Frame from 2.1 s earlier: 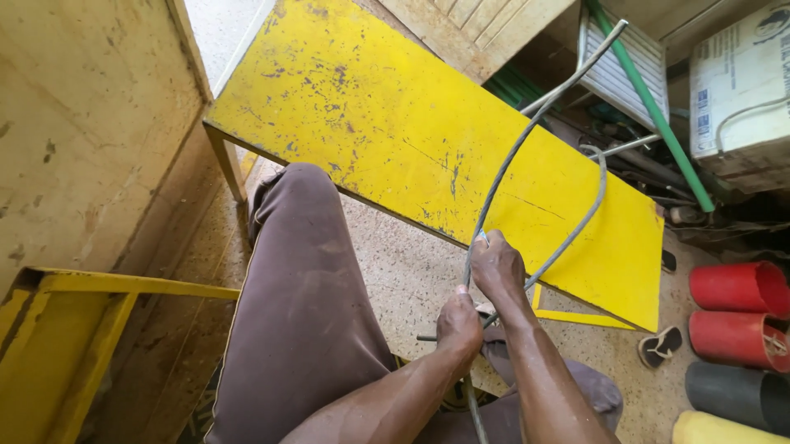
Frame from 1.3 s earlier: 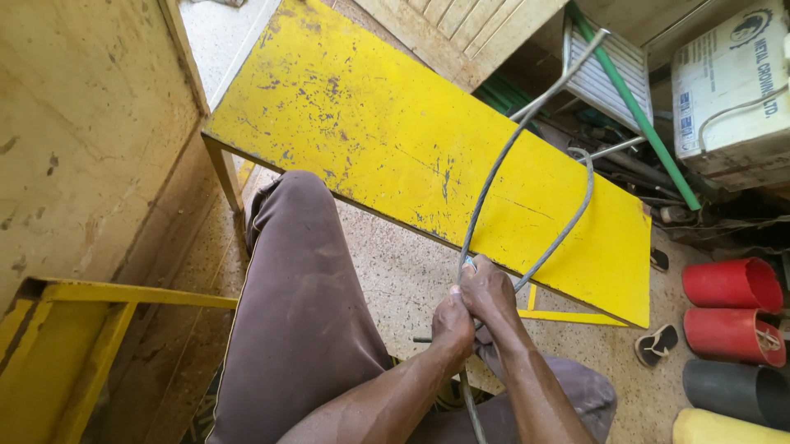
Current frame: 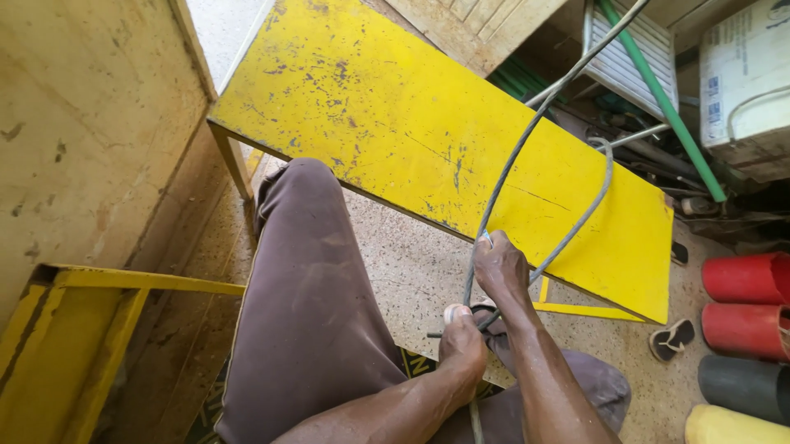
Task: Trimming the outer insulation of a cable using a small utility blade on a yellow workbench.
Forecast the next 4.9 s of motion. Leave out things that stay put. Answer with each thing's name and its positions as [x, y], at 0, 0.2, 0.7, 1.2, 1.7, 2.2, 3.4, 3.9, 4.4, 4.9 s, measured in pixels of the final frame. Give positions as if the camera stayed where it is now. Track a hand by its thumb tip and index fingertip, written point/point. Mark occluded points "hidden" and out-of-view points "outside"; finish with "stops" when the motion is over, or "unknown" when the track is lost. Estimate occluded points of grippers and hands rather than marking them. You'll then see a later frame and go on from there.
small blue utility blade: [485, 237] [483, 242] [481, 255] [480, 271] [478, 283] [477, 293] [483, 250] [485, 243] [483, 263] [487, 253]
curved grey cable: [504, 176] [501, 174] [502, 175] [498, 175] [499, 175] [490, 174] [511, 168] [505, 150] [499, 154] [470, 154]
left hand: [463, 313]/[478, 342] [462, 312]/[472, 336] [461, 309]/[471, 337] [461, 315]/[471, 338] [460, 314]/[476, 337] [459, 309]/[479, 338] [472, 281]/[474, 308] [482, 272]/[486, 302] [475, 277]/[482, 304] [475, 264]/[488, 294]
right hand: [486, 236]/[488, 254] [482, 240]/[484, 255] [481, 255]/[481, 268] [479, 270]/[480, 284] [476, 281]/[478, 297] [475, 294]/[480, 313] [485, 252]/[483, 261] [484, 248]/[482, 256] [482, 267]/[478, 271] [489, 256]/[486, 263]

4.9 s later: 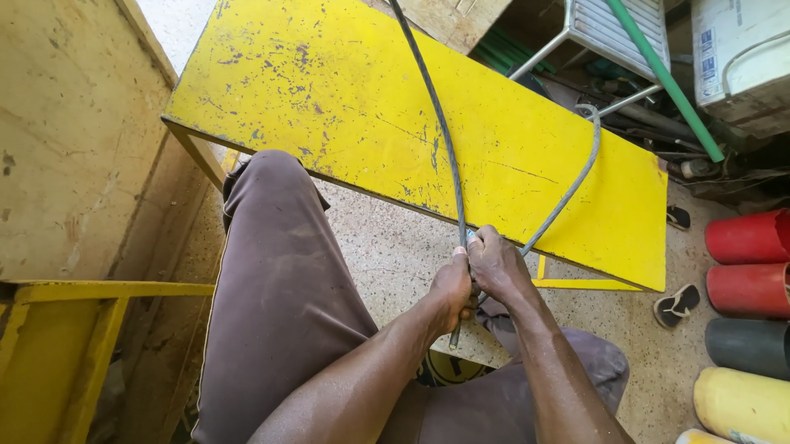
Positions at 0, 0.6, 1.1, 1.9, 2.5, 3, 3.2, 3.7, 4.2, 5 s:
small blue utility blade: [472, 236] [473, 236] [474, 213] [472, 205] [476, 218] [476, 233] [478, 240] [479, 200] [480, 175] [478, 195]
curved grey cable: [446, 133] [448, 126] [449, 111] [436, 109] [438, 111] [440, 120] [432, 110] [415, 71] [399, 47] [414, 59]
left hand: [460, 249]/[475, 278] [462, 246]/[471, 275] [462, 225]/[472, 251] [463, 269]/[478, 297] [466, 268]/[481, 300] [465, 267]/[479, 296] [467, 263]/[477, 289] [474, 241]/[477, 265] [484, 141]/[479, 122] [485, 145]/[471, 114]
right hand: [472, 239]/[471, 247] [472, 237]/[473, 245] [470, 219]/[475, 225] [475, 209]/[478, 216] [476, 221]/[478, 227] [477, 240]/[477, 246] [476, 247]/[476, 254] [481, 206]/[482, 211] [480, 177]/[485, 185] [478, 200]/[481, 206]

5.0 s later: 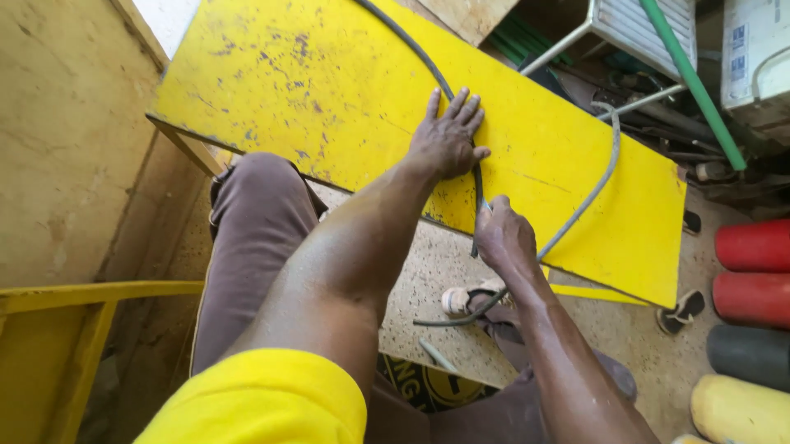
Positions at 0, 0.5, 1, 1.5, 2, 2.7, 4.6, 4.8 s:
small blue utility blade: [485, 206] [486, 225] [479, 248] [477, 305] [499, 299] [570, 318] outside outside
curved grey cable: [422, 55] [426, 60] [420, 62] [418, 62] [419, 63] [636, 134] hidden [591, 223]
left hand: [495, 152]/[481, 117] [494, 153]/[485, 113] [492, 152]/[485, 110] [484, 150]/[478, 108] [475, 147]/[476, 151] [614, 284]/[655, 299] unknown
right hand: [485, 213]/[488, 218] [485, 229]/[487, 236] [482, 251]/[481, 258] [483, 323]/[481, 334] [489, 296]/[487, 302] [563, 303]/[559, 316] outside outside

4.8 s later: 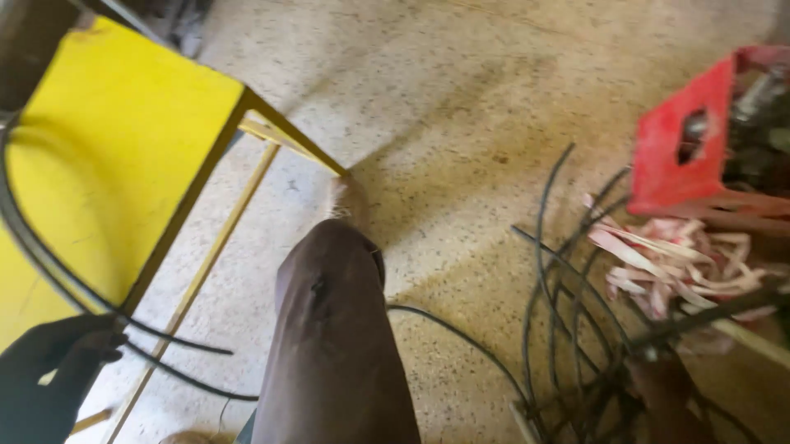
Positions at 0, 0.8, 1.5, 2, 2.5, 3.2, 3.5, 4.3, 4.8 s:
small blue utility blade: [649, 354] [644, 298] outside outside outside outside outside outside outside
curved grey cable: [49, 259] outside stops
dark grey cable: [673, 331] [629, 324] outside outside outside outside outside outside outside
left hand: [98, 330]/[110, 326] [62, 421]/[72, 400] outside unknown
right hand: [620, 353]/[638, 342] [609, 310]/[625, 315] outside outside unknown

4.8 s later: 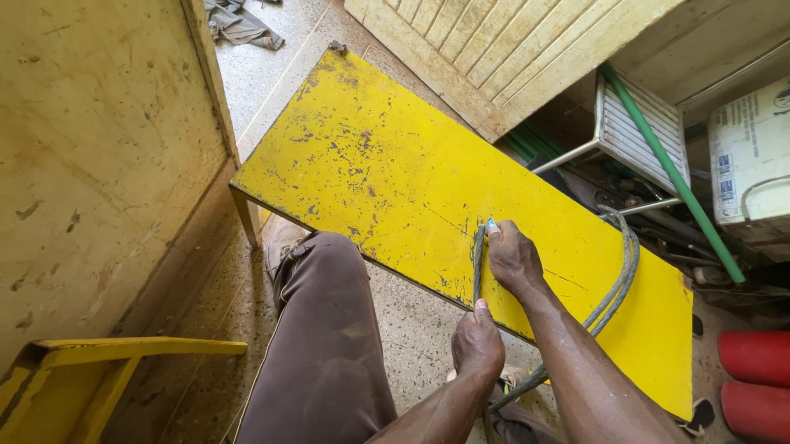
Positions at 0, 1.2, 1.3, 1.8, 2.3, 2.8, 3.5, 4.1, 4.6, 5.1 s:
small blue utility blade: [491, 226] [486, 227] [487, 224] [485, 225] [486, 231] [486, 243] [485, 256] [486, 275] stops
left hand: [477, 300]/[485, 323] [477, 301]/[488, 325] [478, 301]/[488, 326] [477, 302]/[488, 327] [481, 304]/[490, 327] [479, 304]/[489, 327] [483, 306]/[490, 327] [481, 308]/[493, 332] [483, 333]/[497, 358] [478, 356]/[496, 382]
right hand: [493, 224]/[494, 240] [486, 223]/[492, 235] [487, 224]/[492, 237] [485, 225]/[490, 238] [487, 237]/[488, 244] [488, 246]/[487, 253] [488, 260]/[487, 267] [485, 281]/[485, 286] stops

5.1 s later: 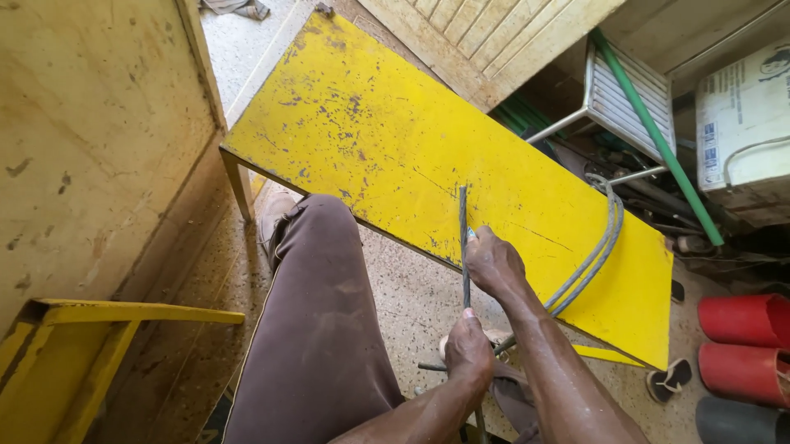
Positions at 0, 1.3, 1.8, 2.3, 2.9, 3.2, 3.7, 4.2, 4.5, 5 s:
small blue utility blade: [472, 234] [481, 226] [480, 237] [480, 242] [479, 255] [480, 263] [480, 270] [483, 271] [496, 247] [497, 246]
dark grey cable: [473, 376] [475, 365] [474, 367] [474, 369] [472, 369] [471, 370] [472, 372] [472, 367] [479, 353] [479, 354]
left hand: [468, 311]/[485, 335] [468, 295]/[481, 321] [468, 294]/[480, 318] [467, 295]/[479, 317] [468, 297]/[480, 315] [469, 296]/[480, 310] [469, 296]/[478, 307] [476, 291]/[485, 305] [488, 270]/[490, 293] [476, 326]/[493, 351]
right hand: [473, 236]/[477, 249] [484, 227]/[489, 232] [481, 238]/[487, 242] [481, 244]/[485, 247] [481, 262]/[483, 261] [482, 269]/[482, 270] [481, 277]/[482, 277] [481, 279]/[486, 279] [497, 254]/[498, 257] [500, 246]/[498, 257]

